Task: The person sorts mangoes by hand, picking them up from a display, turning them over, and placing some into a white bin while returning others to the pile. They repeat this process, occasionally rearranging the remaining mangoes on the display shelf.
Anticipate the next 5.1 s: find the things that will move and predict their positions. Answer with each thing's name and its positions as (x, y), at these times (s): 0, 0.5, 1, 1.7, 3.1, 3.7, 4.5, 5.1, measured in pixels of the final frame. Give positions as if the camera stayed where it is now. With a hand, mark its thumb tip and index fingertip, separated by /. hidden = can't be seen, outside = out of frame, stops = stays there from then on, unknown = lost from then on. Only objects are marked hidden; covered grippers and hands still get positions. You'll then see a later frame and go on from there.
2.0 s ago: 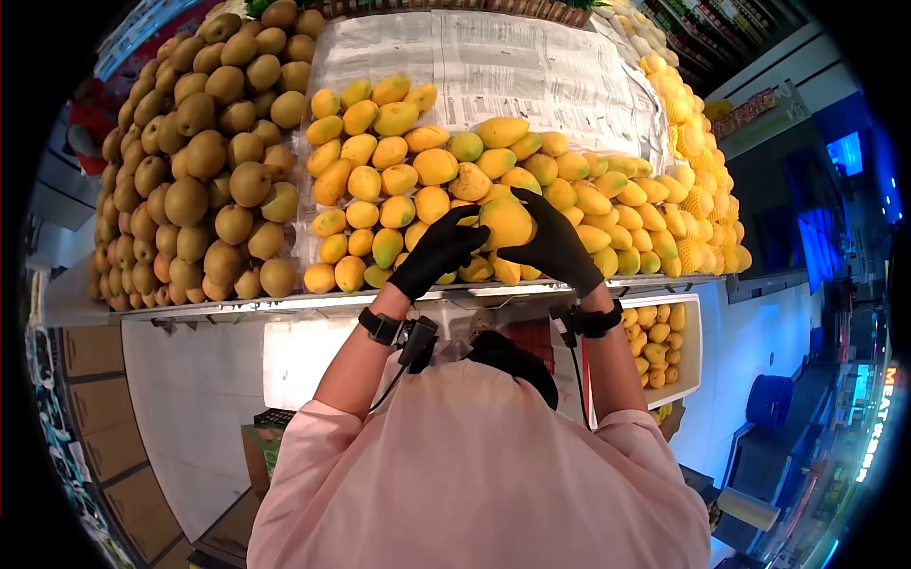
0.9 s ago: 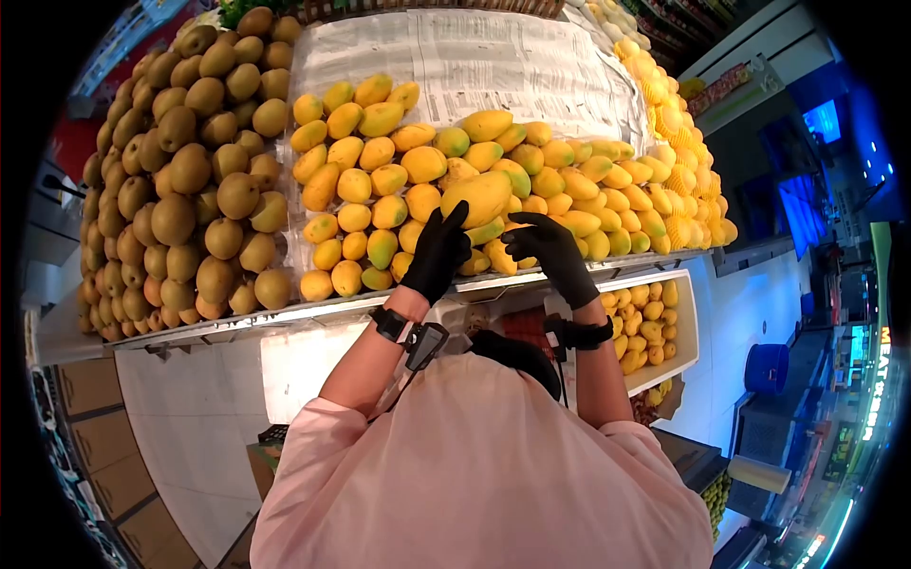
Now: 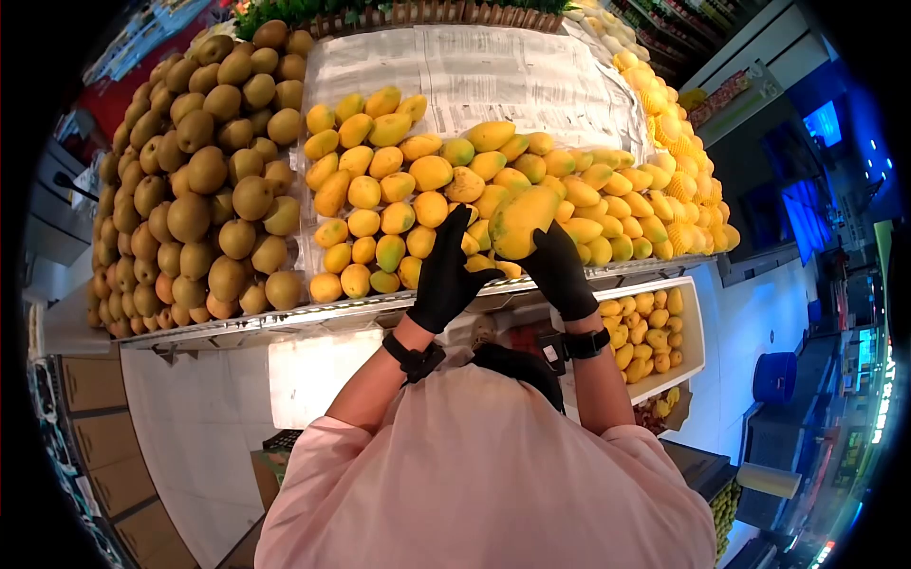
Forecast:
yellow mango with a greenish tinge: (521, 220) (513, 241) (512, 238) (547, 272) (652, 366) (640, 332) (653, 315) (649, 318)
left hand: (497, 272)/(467, 210) (521, 278)/(494, 225) (504, 281)/(511, 253) (533, 279)/(537, 271) (596, 284)/(597, 288) (582, 296)/(583, 291) (591, 291)/(591, 297) (601, 288)/(596, 294)
right hand: (533, 232)/(523, 212) (513, 257)/(521, 229) (553, 263)/(548, 241) (565, 286)/(559, 269) (648, 363)/(649, 364) (634, 327)/(643, 336) (650, 313)/(658, 321) (650, 327)/(658, 323)

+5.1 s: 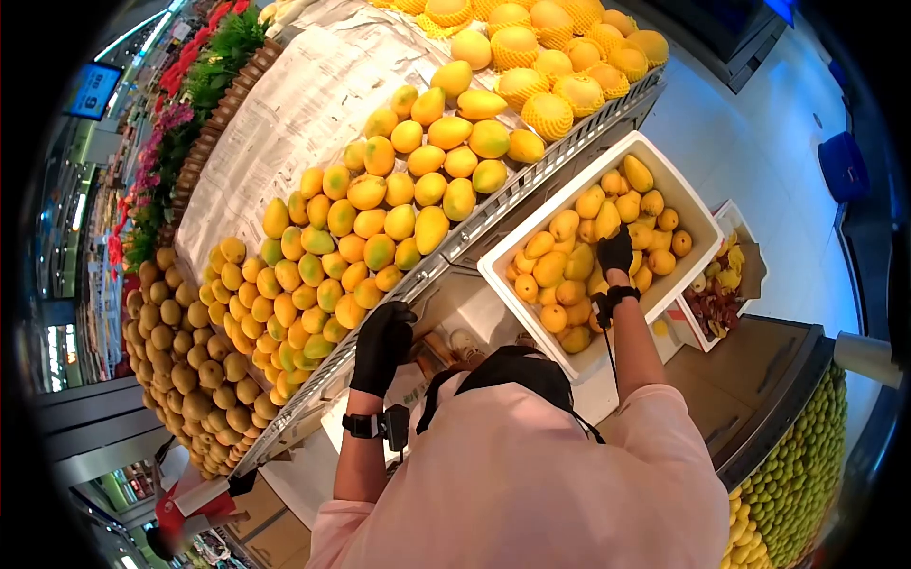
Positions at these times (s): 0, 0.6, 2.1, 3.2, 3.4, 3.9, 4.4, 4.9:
plump yellow mango: (451, 80) (451, 80) (451, 80) (429, 74) (429, 72) (413, 54) (345, 106) (307, 235)
left hand: (392, 310)/(405, 311) (310, 317)/(317, 338) (264, 331)/(273, 346) (266, 318)/(274, 333) (270, 324)/(283, 339) (250, 332)/(262, 348) (249, 308)/(250, 295) (274, 304)/(287, 285)
right hand: (603, 237)/(616, 223) (575, 265)/(576, 264) (466, 94)/(479, 87) (427, 84)/(426, 60) (424, 89)/(426, 65) (397, 57)/(415, 43) (353, 100)/(346, 108) (301, 237)/(312, 225)

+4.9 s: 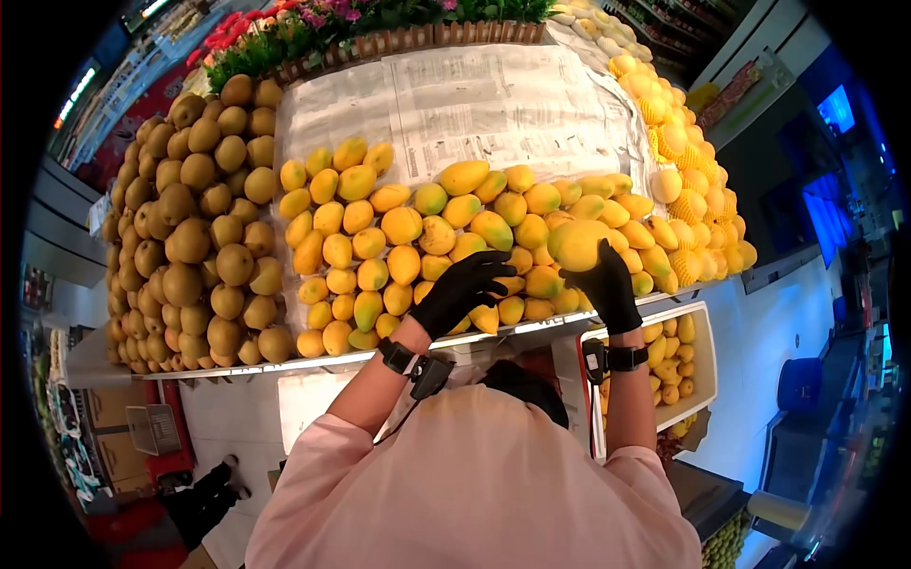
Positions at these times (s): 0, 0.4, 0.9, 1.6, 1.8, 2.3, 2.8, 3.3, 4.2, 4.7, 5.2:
plump yellow mango: (578, 245) (545, 285) (602, 308) (637, 331) (630, 330) (630, 342) (643, 349) (671, 383) (674, 398) (638, 378) (638, 376)
left hand: (492, 272)/(507, 263) (524, 295)/(524, 280) (591, 325)/(577, 299) (630, 350)/(625, 313) (626, 346)/(610, 309) (634, 380)/(637, 342) (639, 356)/(627, 334) (621, 361)/(622, 344) (584, 367)/(582, 360) (552, 373)/(551, 363) (547, 370)/(550, 362)
right hand: (597, 250)/(579, 239) (557, 290)/(558, 266) (610, 320)/(599, 299) (642, 343)/(633, 322) (647, 350)/(637, 328) (664, 366)/(661, 348) (650, 367)/(645, 342) (657, 401)/(676, 365) (663, 404)/(666, 394) (634, 376)/(636, 370) (647, 370)/(637, 373)

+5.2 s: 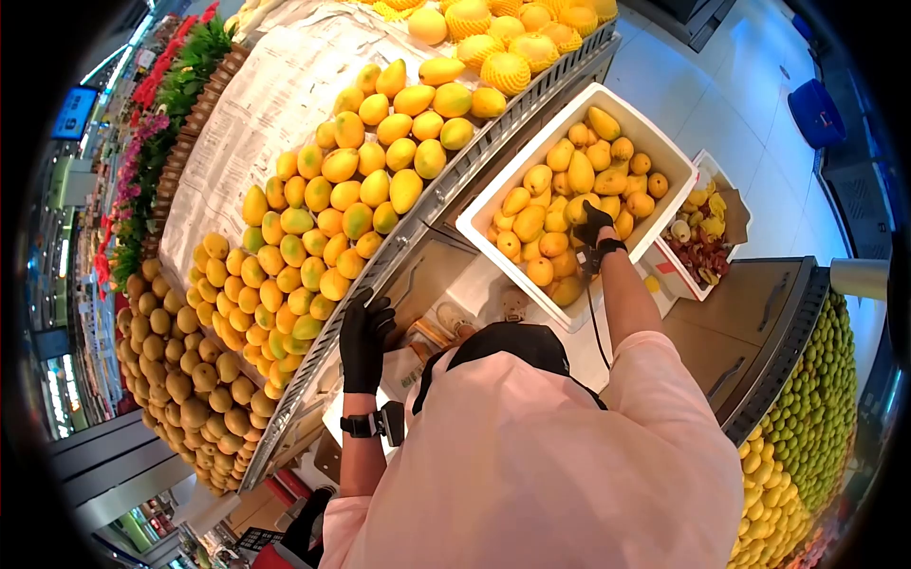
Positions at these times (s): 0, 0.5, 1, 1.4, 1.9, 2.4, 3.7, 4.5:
yellow mango with a green patch: (391, 78) (391, 78) (391, 78) (391, 78) (391, 78) (391, 78) (391, 78) (347, 81)
left hand: (360, 307)/(372, 294) (346, 307)/(356, 315) (275, 316)/(284, 333) (242, 334)/(252, 349) (236, 336)/(240, 345) (235, 317)/(240, 327) (235, 308)/(241, 300) (231, 289)/(239, 302)
right hand: (582, 198)/(580, 207) (593, 213)/(586, 216) (574, 232)/(568, 231) (544, 219)/(540, 216) (491, 180)/(489, 174) (433, 98)/(436, 100) (373, 82)/(388, 81) (336, 86)/(347, 84)

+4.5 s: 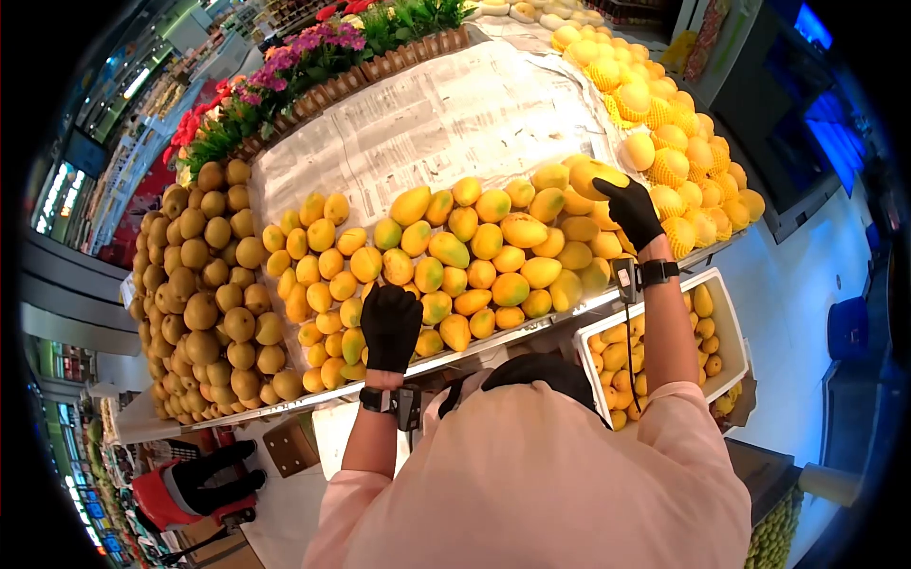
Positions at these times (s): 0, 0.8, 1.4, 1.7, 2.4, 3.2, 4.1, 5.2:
yellow mango with a green patch: (598, 179) (456, 284) (442, 313) (452, 339) (476, 334) (644, 367) (647, 347) (649, 347)
left hand: (374, 285)/(381, 307) (427, 301)/(448, 291) (443, 343)/(405, 296) (455, 366)/(424, 316) (474, 369)/(484, 338) (534, 333)/(549, 340) (504, 361)/(508, 344) (500, 367)/(503, 359)
right hand: (598, 184)/(600, 184) (461, 307)/(465, 263) (445, 331)/(444, 292) (445, 364)/(451, 305) (489, 376)/(502, 315) (636, 380)/(643, 354) (645, 335)/(658, 348) (656, 345)/(658, 348)

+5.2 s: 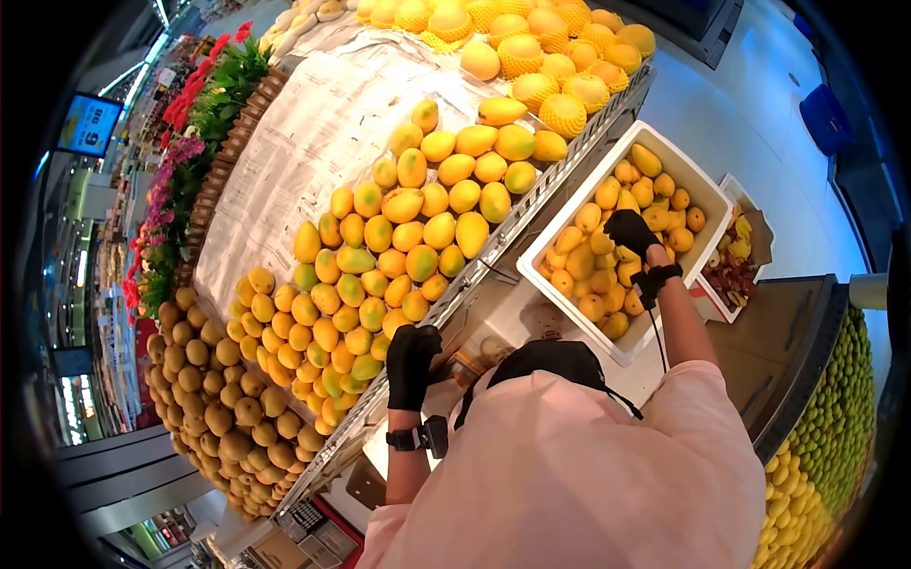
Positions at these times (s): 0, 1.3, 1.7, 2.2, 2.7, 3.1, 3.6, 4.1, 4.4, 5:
golden yellow mango: (501, 110) (481, 106) (475, 98) (434, 169) (452, 248) (417, 245) (440, 251) (587, 201) (656, 218) (578, 260)
left hand: (432, 342)/(430, 333) (418, 359)/(415, 349) (408, 361)/(401, 348) (411, 308)/(409, 291) (456, 278)/(432, 245) (430, 268)/(402, 250) (444, 282)/(398, 263) (450, 300)/(429, 276) (480, 295)/(466, 270) (473, 305)/(458, 282)
right hand: (607, 232)/(613, 233) (487, 113)/(469, 94) (466, 103)/(472, 90) (451, 184)/(430, 142) (476, 260)/(447, 213) (473, 234)/(466, 223) (459, 251)/(442, 231) (611, 205)/(590, 192) (675, 221)/(656, 214) (585, 276)/(577, 259)

